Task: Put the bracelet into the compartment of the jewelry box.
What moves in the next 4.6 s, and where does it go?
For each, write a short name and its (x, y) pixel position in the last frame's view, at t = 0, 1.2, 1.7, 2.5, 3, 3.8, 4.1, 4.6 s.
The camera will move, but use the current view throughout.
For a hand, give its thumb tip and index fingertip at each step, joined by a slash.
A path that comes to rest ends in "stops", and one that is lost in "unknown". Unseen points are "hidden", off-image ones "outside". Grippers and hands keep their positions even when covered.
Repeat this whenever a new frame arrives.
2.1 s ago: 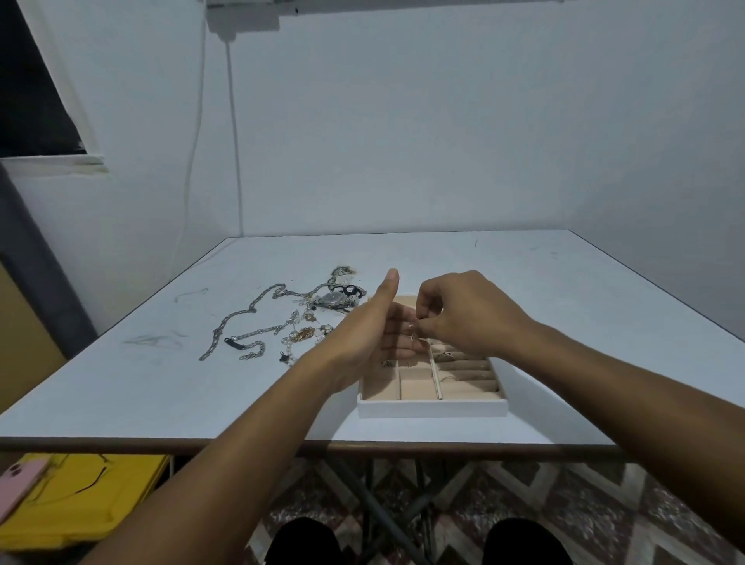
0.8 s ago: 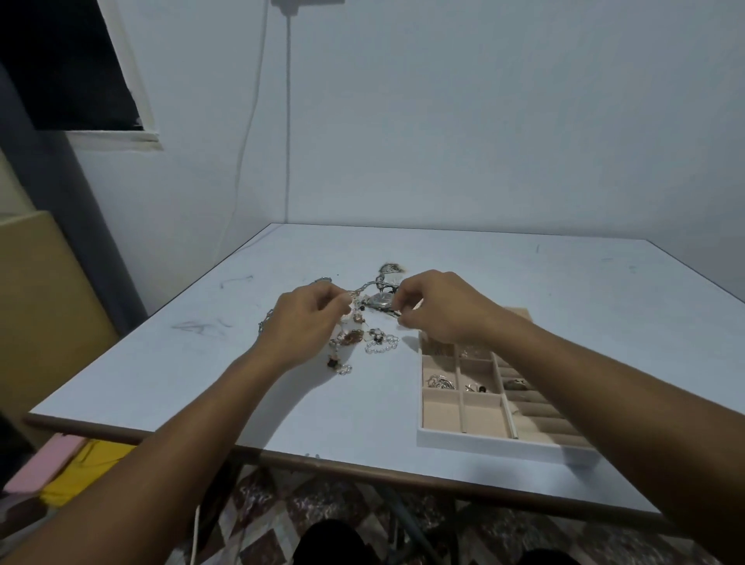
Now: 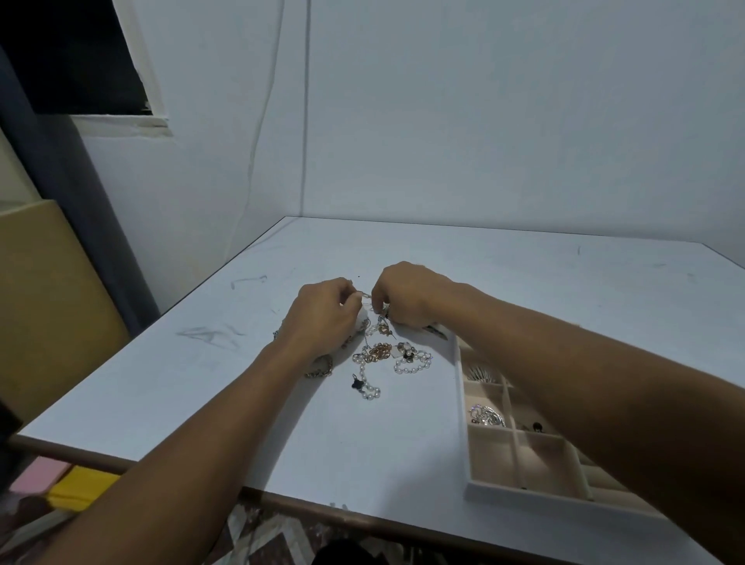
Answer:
dangling silver earring with black stone: (382, 312) (366, 283) (376, 284) (453, 305) (526, 354) (523, 404) (522, 423) (522, 423)
left hand: (354, 289)/(356, 298) (347, 242)/(380, 267) (367, 245)/(395, 270) (447, 258)/(486, 303) (523, 292)/(553, 357) (554, 310)/(571, 369) (538, 313)/(553, 361) (485, 387)/(487, 396)
right hand: (393, 306)/(372, 310) (373, 264)/(376, 276) (388, 245)/(384, 253) (471, 273)/(466, 278) (550, 326)/(544, 329) (566, 358)/(575, 363) (573, 362)/(578, 366) (521, 436)/(526, 433)

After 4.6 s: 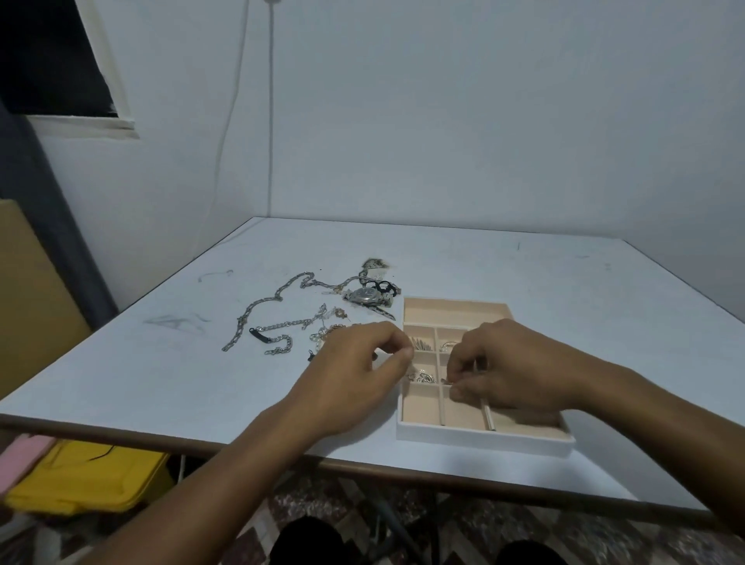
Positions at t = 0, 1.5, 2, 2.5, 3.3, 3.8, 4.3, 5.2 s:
pearl bracelet with black clover: hidden (360, 325) (362, 289) (371, 285) (430, 337) (467, 363) (464, 380) (462, 422)
left hand: (413, 346)/(416, 355) (332, 258)/(352, 286) (342, 243)/(379, 272) (351, 236)/(391, 268) (422, 282)/(459, 325) (465, 295)/(500, 353) (485, 326)/(503, 359) (352, 318)/(360, 322)
right hand: (445, 388)/(451, 386) (373, 306)/(372, 308) (367, 265)/(366, 267) (375, 248)/(372, 251) (437, 298)/(435, 299) (477, 326)/(476, 330) (482, 347)/(481, 349) (394, 331)/(387, 327)

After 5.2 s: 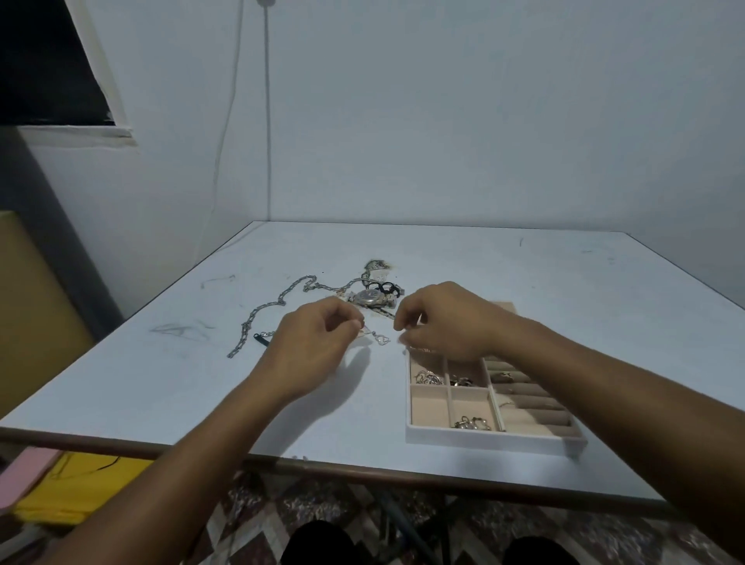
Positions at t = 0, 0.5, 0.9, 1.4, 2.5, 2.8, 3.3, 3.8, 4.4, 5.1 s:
silver heart-link earring: (380, 338) (378, 336) (375, 340) (381, 320) (427, 373) (429, 377) hidden hidden (428, 377) (428, 377)
pearl bracelet with black clover: (323, 360) (323, 360) (323, 360) (323, 360) (323, 360) (323, 360) (321, 359) (319, 357) (323, 358) (337, 316)
left hand: (357, 322)/(366, 325) (388, 359)/(399, 360) (396, 369)/(405, 373) (411, 368)/(415, 346) (413, 359)/(422, 370) (415, 363)/(417, 374) (346, 369)/(357, 360) (290, 328)/(305, 319) (309, 285)/(320, 302) (306, 259)/(357, 287)
right hand: (399, 333)/(393, 329) (387, 331)/(387, 336) (374, 340)/(384, 332) (388, 309)/(381, 310) (431, 362)/(422, 367) (432, 359)/(425, 372) (381, 356)/(371, 341) (322, 361)/(334, 359) (333, 337)/(338, 344) (337, 276)/(337, 283)

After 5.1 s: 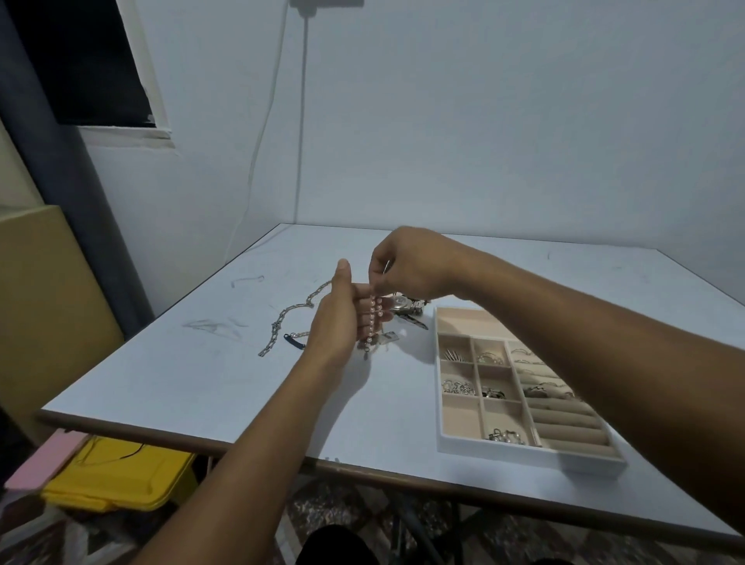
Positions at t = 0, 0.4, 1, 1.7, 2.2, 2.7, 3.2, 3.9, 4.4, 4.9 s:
pearl bracelet with black clover: (374, 322) (403, 310) (512, 333) (521, 389) (516, 436) (503, 432) stops
left hand: (343, 263)/(391, 293) (381, 255)/(428, 290) (492, 271)/(549, 322) (524, 327)/(553, 381) (522, 323)/(540, 389) (475, 328)/(486, 364) (399, 372)/(401, 374) (346, 326)/(354, 321) (340, 274)/(357, 288) (345, 271)/(365, 294)
right hand: (373, 282)/(373, 289) (397, 265)/(398, 268) (500, 279)/(502, 288) (532, 341)/(535, 346) (539, 359)/(543, 366) (509, 424)/(500, 430) (449, 375)/(436, 382) (376, 336)/(378, 339) (372, 338)/(374, 332) (379, 311)/(382, 316)

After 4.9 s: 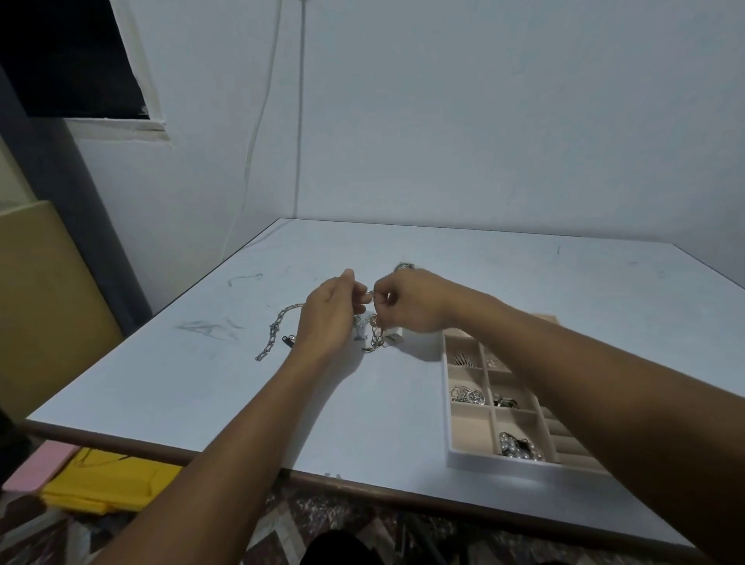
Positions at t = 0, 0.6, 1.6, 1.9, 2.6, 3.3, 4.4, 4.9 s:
gold chain bracelet: (375, 337) (388, 307) (464, 365) (477, 389) (464, 400) (476, 444) stops
small rose-gold earring: hidden hidden hidden hidden hidden hidden (371, 322) (372, 295)
left hand: (346, 270)/(367, 294) (363, 258)/(409, 292) (443, 289)/(496, 353) (462, 303)/(508, 376) (471, 306)/(500, 382) (464, 347)/(461, 366) (344, 306)/(351, 307) (339, 257)/(361, 278)
right hand: (382, 312)/(385, 318) (386, 275)/(391, 275) (474, 325)/(478, 329) (488, 349)/(495, 355) (488, 367)/(494, 373) (483, 387)/(488, 391) (377, 320)/(373, 319) (380, 294)/(373, 284)

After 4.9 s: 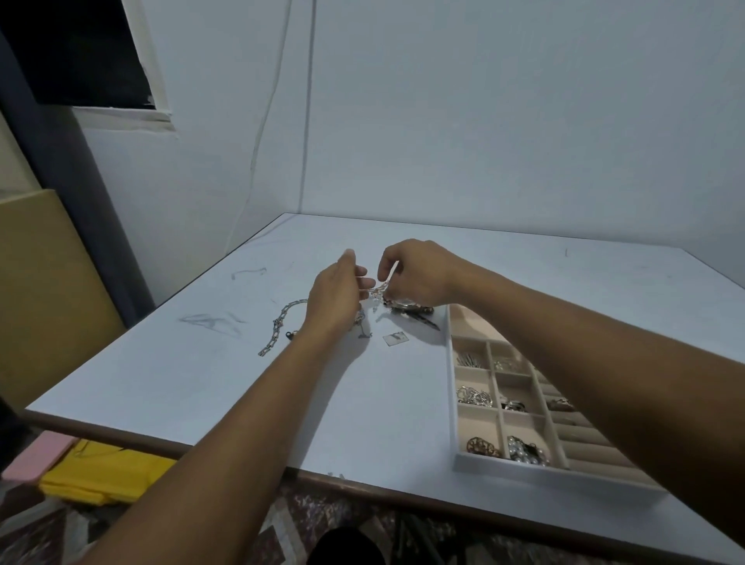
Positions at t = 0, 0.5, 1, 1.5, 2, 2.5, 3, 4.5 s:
small rose-gold earring: (378, 292) (389, 298) (443, 316) (504, 346) (520, 375) (519, 383) (514, 403) (514, 403)
left hand: (345, 253)/(367, 275) (371, 247)/(401, 277) (424, 260)/(461, 301) (507, 284)/(530, 337) (543, 306)/(556, 370) (524, 359)/(536, 360) (504, 345)/(506, 342) (343, 267)/(351, 275)
right hand: (386, 291)/(380, 282) (403, 285)/(395, 269) (458, 306)/(447, 299) (525, 340)/(519, 342) (535, 373)/(543, 376) (531, 380)/(542, 385) (520, 355)/(530, 357) (371, 290)/(371, 301)

